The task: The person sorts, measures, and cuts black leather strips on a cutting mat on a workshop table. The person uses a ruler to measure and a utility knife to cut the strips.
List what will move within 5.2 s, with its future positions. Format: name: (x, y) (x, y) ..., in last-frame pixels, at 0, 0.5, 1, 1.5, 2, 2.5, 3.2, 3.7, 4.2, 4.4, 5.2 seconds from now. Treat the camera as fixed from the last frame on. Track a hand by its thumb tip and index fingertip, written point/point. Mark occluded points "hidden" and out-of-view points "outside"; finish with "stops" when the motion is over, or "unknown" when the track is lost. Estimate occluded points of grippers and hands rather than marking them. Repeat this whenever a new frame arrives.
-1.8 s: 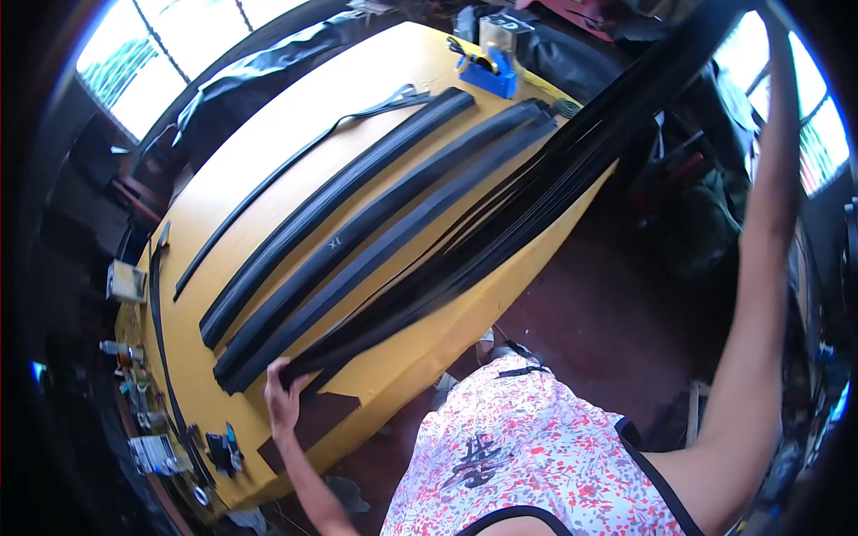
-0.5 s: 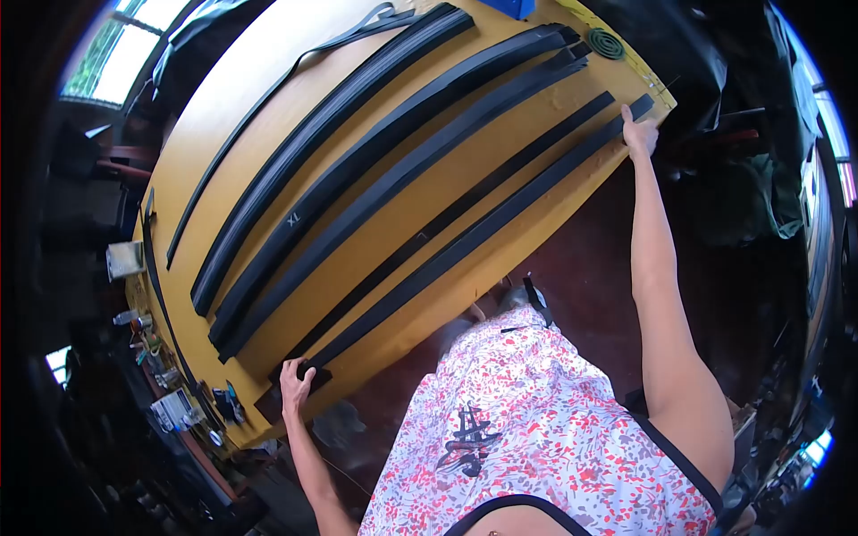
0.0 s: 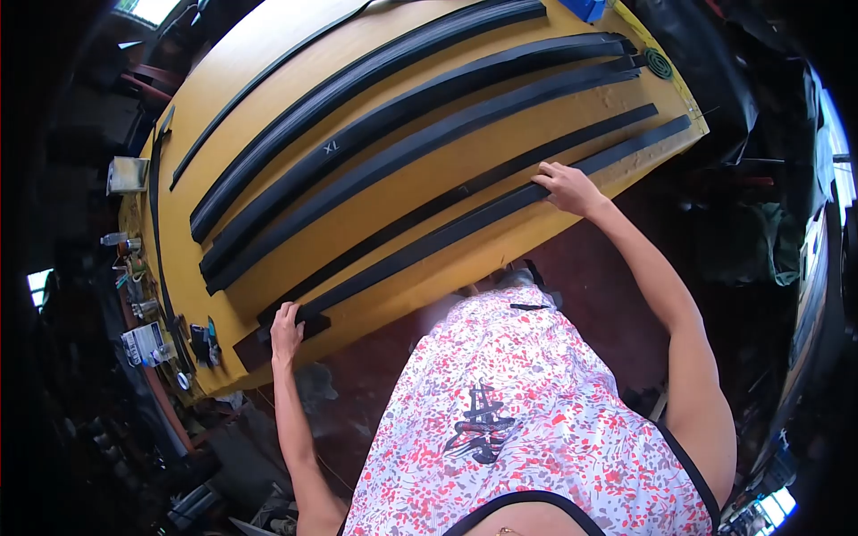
stack of black leather strips: (463, 226) (476, 219) (525, 194) (539, 185) (475, 222) (485, 216) (634, 170) (669, 150) (668, 133) (663, 130) (677, 135)
left hand: (302, 324)/(298, 306) (305, 323)/(302, 306) (336, 301)/(334, 285) (348, 298)/(342, 275) (346, 308)/(343, 281) (310, 332)/(300, 296) (655, 148)/(656, 138) (667, 135)/(666, 109) (667, 131)/(672, 110) (665, 132)/(668, 114) (669, 129)/(674, 103)
right hand: (548, 202)/(536, 178) (556, 192)/(548, 175) (650, 147)/(645, 133) (653, 141)/(648, 127) (662, 141)/(648, 125) (654, 144)/(643, 125) (675, 200)/(677, 194) (698, 164)/(700, 160) (678, 122)/(682, 122) stops

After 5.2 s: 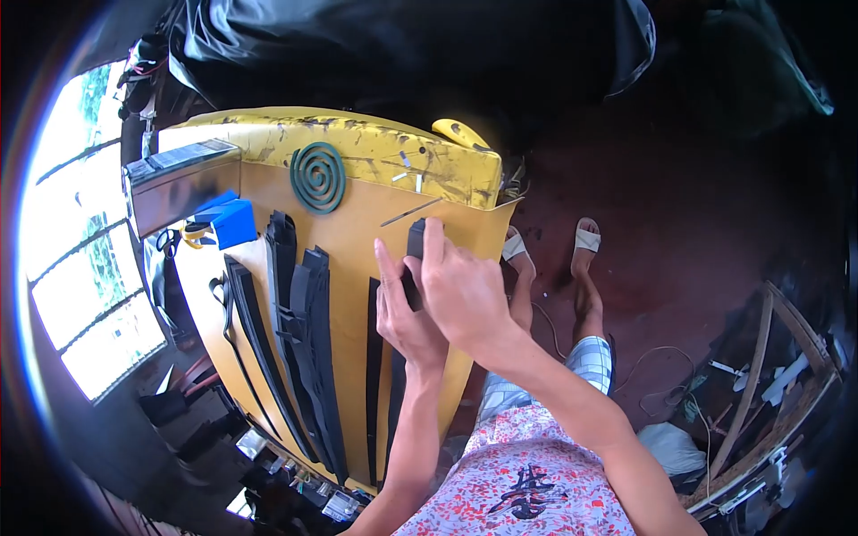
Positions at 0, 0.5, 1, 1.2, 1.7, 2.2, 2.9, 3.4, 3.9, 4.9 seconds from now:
stack of black leather strips: (398, 375) (406, 371) (418, 277) (422, 268) (424, 263) (429, 245) (428, 237) (428, 236) (430, 240) (457, 290)
left hand: (428, 271)/(377, 244) (430, 271)/(384, 246) (433, 270)/(405, 264) (435, 263)/(410, 256) (437, 254)/(412, 244) (439, 232)/(417, 225) (438, 229)/(411, 231) (439, 226)/(417, 225) (440, 227)/(416, 213) (430, 234)/(413, 230)
right hand: (416, 262)/(437, 223) (416, 261)/(437, 224) (519, 278)/(531, 234) (552, 269)/(559, 233) (569, 269)/(569, 245) (583, 274)/(583, 254) (584, 280)/(582, 264) (579, 288)/(578, 272) (582, 295)/(580, 278) (590, 290)/(589, 276)

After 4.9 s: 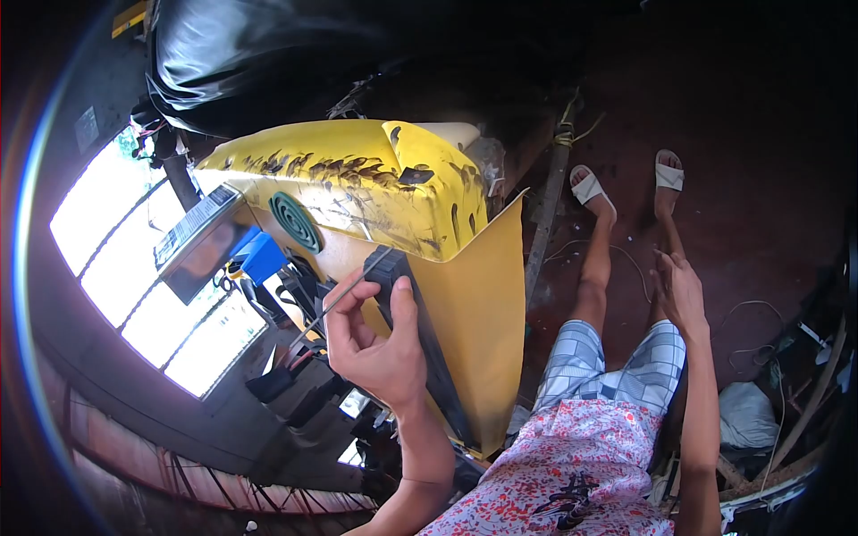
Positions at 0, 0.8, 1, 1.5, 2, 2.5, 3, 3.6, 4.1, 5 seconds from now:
stack of black leather strips: (432, 351) (437, 357) (435, 364) (438, 359) (443, 356) (448, 350) (455, 359) (458, 360) (454, 372) (416, 425)
left hand: (396, 285)/(372, 289) (395, 280)/(367, 280) (399, 286)/(371, 281) (390, 286)/(369, 283) (395, 284)/(374, 284) (391, 272)/(373, 289) (391, 270)/(372, 289) (392, 268)/(367, 289) (398, 267)/(379, 284) (376, 271)/(351, 270)
right hand: (659, 274)/(659, 254) (657, 272)/(657, 253) (657, 275)/(657, 255) (664, 272)/(665, 255) (659, 272)/(660, 254) (663, 273)/(663, 256) (666, 271)/(665, 256) (665, 271)/(667, 254) (652, 267)/(652, 247) (371, 297)/(393, 258)

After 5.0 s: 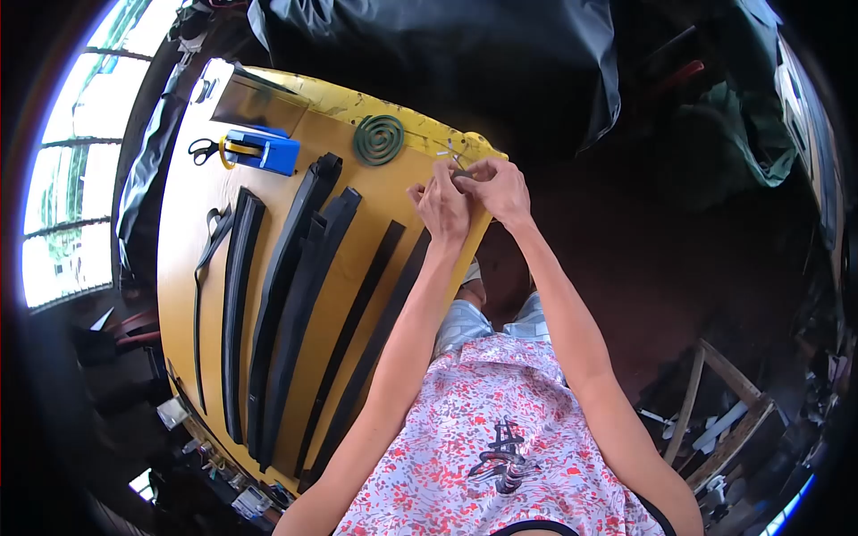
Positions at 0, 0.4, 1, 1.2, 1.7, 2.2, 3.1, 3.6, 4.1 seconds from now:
stack of black leather strips: (381, 332) (395, 329) (374, 357) (367, 365) (369, 358) (373, 356) (363, 371) (367, 371) (375, 357)
left hand: (456, 178)/(451, 168) (462, 189)/(445, 167) (448, 219)/(442, 213) (445, 220)/(440, 217) (466, 208)/(448, 183) (447, 257)/(428, 233) (428, 303)/(406, 280) (416, 307)/(403, 292) (387, 360)/(371, 348)
right hand: (456, 183)/(473, 175) (458, 182)/(472, 175) (456, 182)/(470, 176) (453, 184)/(470, 173) (463, 167)/(486, 156) (485, 142)/(504, 135) (443, 258)/(432, 253) stops

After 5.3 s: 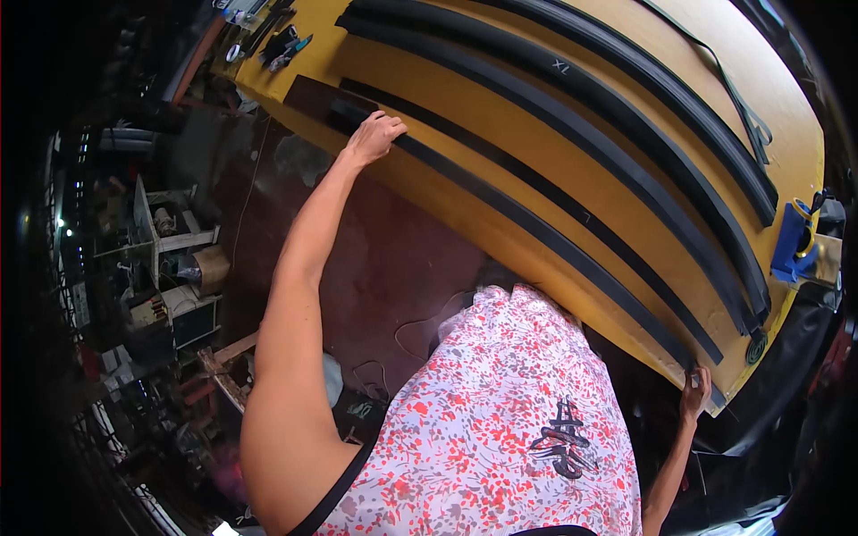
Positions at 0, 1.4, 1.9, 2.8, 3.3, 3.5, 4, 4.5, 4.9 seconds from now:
stack of black leather strips: (550, 237) (563, 261) stops
black template strip marked L: (570, 205) (578, 217) (590, 195) (595, 242) (606, 287) (611, 290) (616, 289) (615, 288) (611, 283)
left hand: (385, 139)/(402, 130) (441, 132)/(450, 121) (404, 102)/(411, 92) (340, 101)/(349, 93) (358, 134)/(355, 127) (361, 137)/(359, 131) (383, 135)/(384, 130) (403, 160)/(430, 128) (457, 192)/(485, 167)
right hand: (689, 375)/(695, 374) (658, 304)/(658, 298) (636, 234)/(622, 227) (732, 376)/(732, 374) (710, 397)/(707, 401) (711, 394)/(708, 398) (712, 393)/(707, 399) (717, 393)/(719, 400) (638, 329)/(655, 304)

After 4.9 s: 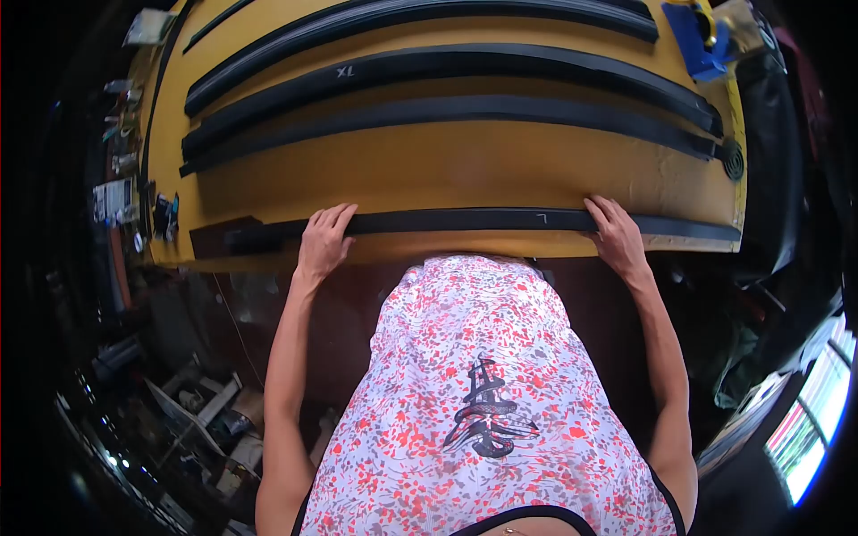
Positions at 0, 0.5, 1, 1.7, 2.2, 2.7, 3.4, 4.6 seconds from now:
black template strip marked L: (530, 217) (519, 221) (455, 218) (370, 224) (331, 232) (300, 233) (304, 233) (300, 218)
teal utility knife: (173, 213) (173, 213) (173, 213) (173, 213) (173, 213) (173, 213) (173, 213) (225, 250)
left hand: (348, 240)/(351, 205) (354, 232)/(358, 212) (336, 244)/(335, 205) (250, 242)/(244, 227) (248, 244)/(243, 230) (248, 244)/(244, 230) (184, 223)/(179, 214) (230, 285)/(226, 257)
right hand: (593, 234)/(591, 201) (591, 233)/(589, 207) (477, 238)/(460, 198) (422, 229)/(413, 208) (405, 233)/(392, 204) (261, 247)/(255, 235) (265, 243)/(258, 235) (258, 245)/(249, 237)

